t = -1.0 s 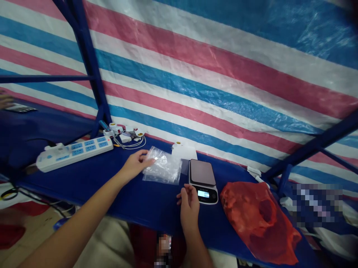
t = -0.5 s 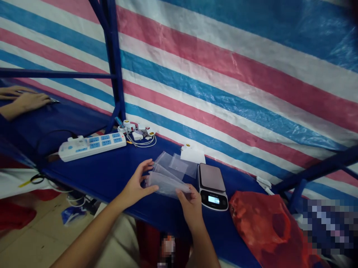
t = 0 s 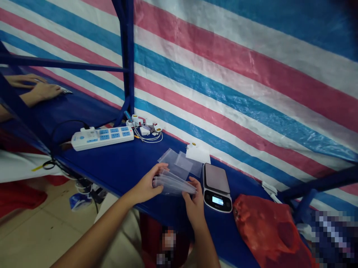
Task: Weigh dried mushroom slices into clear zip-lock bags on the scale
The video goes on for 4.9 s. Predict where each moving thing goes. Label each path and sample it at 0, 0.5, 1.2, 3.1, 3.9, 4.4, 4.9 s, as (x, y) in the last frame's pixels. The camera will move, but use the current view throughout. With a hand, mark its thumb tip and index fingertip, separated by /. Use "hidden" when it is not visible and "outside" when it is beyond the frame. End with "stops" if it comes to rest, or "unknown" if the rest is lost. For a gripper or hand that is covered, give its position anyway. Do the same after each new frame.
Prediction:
left hand: (163, 186)/(167, 166) (164, 188)/(169, 164) (166, 174)/(166, 175) (162, 176)/(160, 162) (164, 169)/(163, 173) (165, 175)/(161, 173) (160, 175)/(159, 161)
right hand: (183, 190)/(189, 179) (184, 191)/(191, 178) (191, 183)/(194, 179) (186, 157)/(187, 161) (167, 167)/(164, 182) (188, 179)/(193, 174) (184, 183)/(183, 179)

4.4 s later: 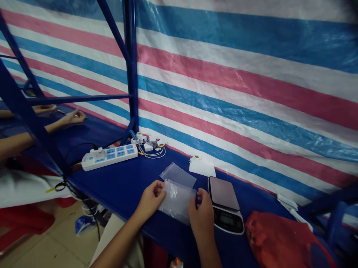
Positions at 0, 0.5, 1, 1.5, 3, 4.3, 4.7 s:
stack of clear zip-lock bags: (177, 201) (179, 198) (179, 202) (180, 180) (180, 175) (181, 172) (173, 162)
left hand: (168, 191)/(164, 189) (162, 191)/(161, 177) (170, 198)/(168, 195) (174, 173)/(170, 167) (167, 175)/(170, 166) (169, 173)/(168, 166) (162, 166)/(163, 160)
right hand: (192, 195)/(197, 189) (188, 199)/(187, 194) (192, 204)/(190, 201) (193, 186)/(196, 180) (190, 178)/(190, 177) (195, 176)/(200, 175) (198, 173)/(201, 176)

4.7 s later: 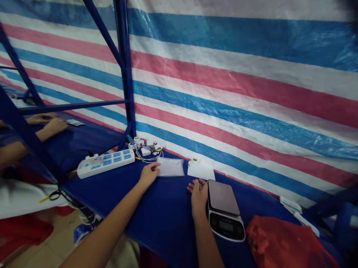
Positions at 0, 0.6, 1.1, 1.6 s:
left hand: (159, 171)/(160, 165) (159, 169)/(154, 159) (156, 161)/(162, 159) (161, 159)/(166, 159)

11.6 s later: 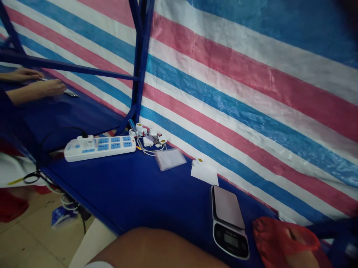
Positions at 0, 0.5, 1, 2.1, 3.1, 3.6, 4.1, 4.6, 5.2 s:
red plastic bag: hidden (297, 260) hidden (302, 266) (302, 266) (301, 260) (295, 259) (297, 260) (300, 262)

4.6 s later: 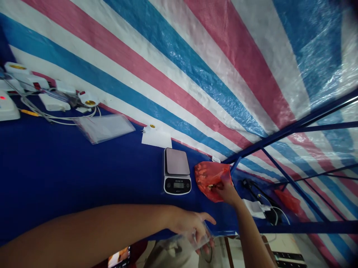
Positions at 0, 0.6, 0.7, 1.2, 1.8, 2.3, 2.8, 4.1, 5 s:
clear zip-lock bag: (186, 243) (190, 238) (191, 239) (192, 240) (191, 242) (188, 245) (190, 248) (186, 164) (184, 166)
dried mushroom slices: (175, 251) (182, 245) (184, 245) (184, 246) (181, 246) (178, 250) hidden (181, 161) (178, 158)
dried mushroom slices: (218, 196) (222, 209) (220, 211) (211, 212) (208, 228) (204, 237) hidden (187, 164) (185, 164)
left hand: (201, 246)/(216, 226) (204, 240)/(215, 215) (205, 243)/(216, 216) (203, 236)/(213, 223) (201, 239)/(218, 219) (198, 240)/(222, 226) unknown

